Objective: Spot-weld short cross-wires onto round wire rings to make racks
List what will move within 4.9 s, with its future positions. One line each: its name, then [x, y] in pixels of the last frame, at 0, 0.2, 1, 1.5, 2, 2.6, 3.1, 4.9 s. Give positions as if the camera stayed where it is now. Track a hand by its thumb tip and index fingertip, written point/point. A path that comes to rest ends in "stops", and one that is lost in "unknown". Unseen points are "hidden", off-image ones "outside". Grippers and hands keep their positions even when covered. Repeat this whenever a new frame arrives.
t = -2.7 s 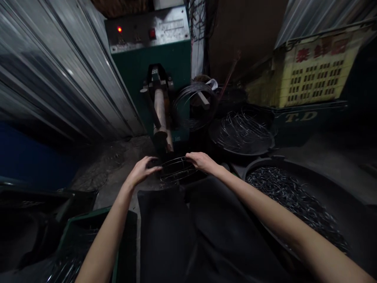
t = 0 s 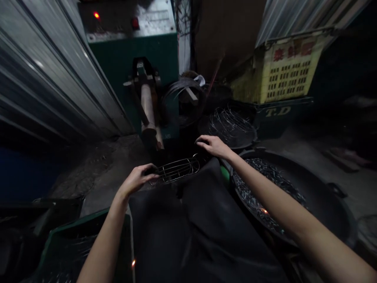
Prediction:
round wire rack: [178, 169] [180, 181] [185, 184] [180, 176] [163, 160] [164, 159] [162, 159] outside
left hand: [159, 175]/[158, 172] [160, 186]/[159, 184] [177, 184]/[174, 182] [171, 178]/[168, 179] [155, 156]/[152, 157] [155, 154]/[153, 155] [154, 154]/[152, 153] outside
right hand: [198, 143]/[195, 144] [195, 158]/[190, 159] [191, 174]/[187, 176] [185, 166]/[183, 169] [168, 147]/[166, 149] stops

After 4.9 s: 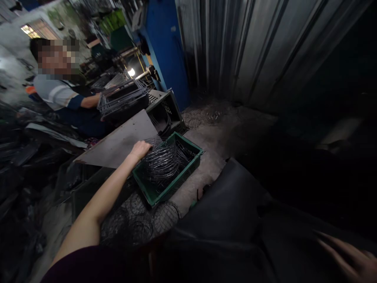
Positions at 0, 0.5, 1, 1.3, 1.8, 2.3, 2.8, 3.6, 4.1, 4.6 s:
round wire rack: hidden hidden hidden hidden hidden hidden hidden outside [307, 164] [302, 163]
left hand: [149, 150]/[149, 151] [154, 147]/[157, 142] [175, 150]/[175, 144] [254, 175]/[259, 166] unknown

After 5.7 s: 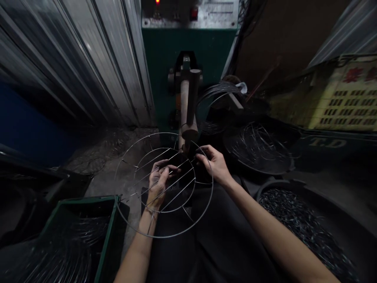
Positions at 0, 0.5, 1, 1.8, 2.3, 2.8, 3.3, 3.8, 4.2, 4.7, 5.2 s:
round wire rack: [165, 183] [164, 178] [162, 173] [168, 183] [165, 178] [163, 174] [164, 177] [161, 170] [160, 169] [162, 172] [157, 168]
left hand: [169, 167]/[167, 162] [168, 162]/[164, 158] [167, 159]/[164, 155] [167, 171]/[171, 157] [163, 166]/[166, 154] [165, 161]/[173, 156] [161, 165]/[164, 155] [157, 161]/[160, 152] [158, 158]/[162, 161] [159, 163]/[159, 166] [155, 162]/[154, 164]
right hand: [196, 154]/[197, 152] [191, 148]/[194, 150] [188, 145]/[189, 145] [197, 154]/[199, 152] [190, 148]/[193, 147] [201, 150]/[200, 147] [196, 149]/[197, 148] [192, 144]/[194, 147] [203, 154]/[200, 148] [196, 151]/[196, 152] [197, 153]/[193, 147]

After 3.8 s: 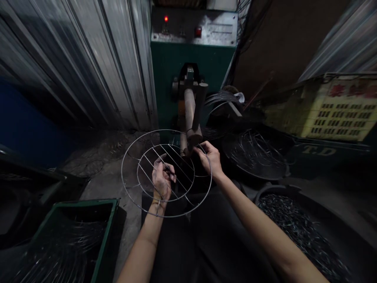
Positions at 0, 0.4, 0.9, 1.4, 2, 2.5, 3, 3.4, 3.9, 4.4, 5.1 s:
round wire rack: [166, 172] [164, 171] [167, 174] [162, 170] [164, 167] [166, 169] [166, 171] [170, 187] [171, 183] [169, 177] [166, 175]
left hand: [163, 162]/[165, 154] [164, 160]/[167, 163] [165, 165]/[164, 168] [161, 164]/[159, 165] [163, 162]/[161, 164] [177, 172]/[168, 162] [168, 167]/[176, 160] [179, 171]/[181, 163] [178, 166]/[181, 159] [179, 163]/[184, 158] [171, 159]/[170, 151]
right hand: [196, 148]/[197, 151] [206, 157]/[203, 152] [200, 155]/[200, 156] [200, 156]/[197, 151] [198, 153]/[196, 153] [205, 162]/[203, 154] [207, 178]/[204, 173] [197, 154]/[194, 154] [196, 150]/[195, 150] [203, 156]/[200, 151] [199, 156]/[198, 153]

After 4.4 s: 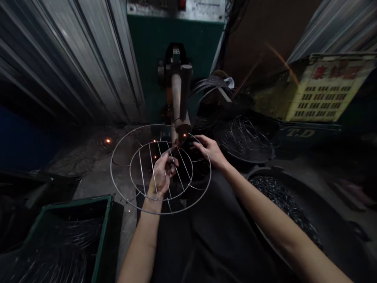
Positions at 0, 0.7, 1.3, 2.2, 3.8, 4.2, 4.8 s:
round wire rack: [161, 169] [157, 168] [155, 161] [167, 182] [193, 199] stops
plain wire ring: hidden hidden hidden hidden hidden [224, 110] [226, 121]
left hand: [169, 154]/[175, 149] [161, 151]/[160, 142] [158, 146]/[160, 139] [171, 166]/[171, 166] [211, 240]/[218, 246] [217, 257]/[223, 260] [218, 254]/[221, 254]
right hand: [194, 146]/[191, 140] [190, 145]/[189, 143] [186, 141]/[189, 141] [231, 194]/[224, 183] [218, 88]/[214, 86] [243, 123]/[236, 138] [247, 132]/[238, 130]

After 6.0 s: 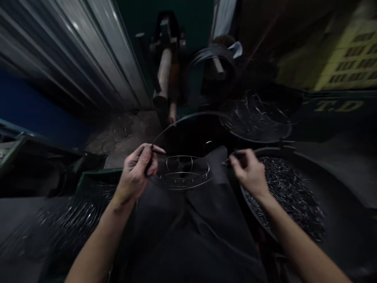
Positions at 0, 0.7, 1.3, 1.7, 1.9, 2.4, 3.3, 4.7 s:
round wire rack: [180, 172] [180, 172] [179, 162] [172, 147] [171, 142] [171, 136] [176, 135] [168, 134]
plain wire ring: [188, 149] [181, 180] [177, 160] [168, 143] [167, 138] [166, 132] [175, 130] [165, 131]
left hand: [148, 148]/[160, 153] [180, 159]/[183, 158] [171, 150]/[172, 153] [161, 136]/[163, 138] [160, 133]/[162, 135] [160, 126]/[163, 129] [162, 122]/[163, 126] [164, 131]/[164, 129]
right hand: [232, 155]/[234, 153] [198, 160]/[193, 158] [184, 150]/[181, 149] [175, 135]/[173, 134] [173, 131]/[171, 131] [174, 125]/[172, 124] [193, 122]/[191, 119] [171, 127]/[170, 123]

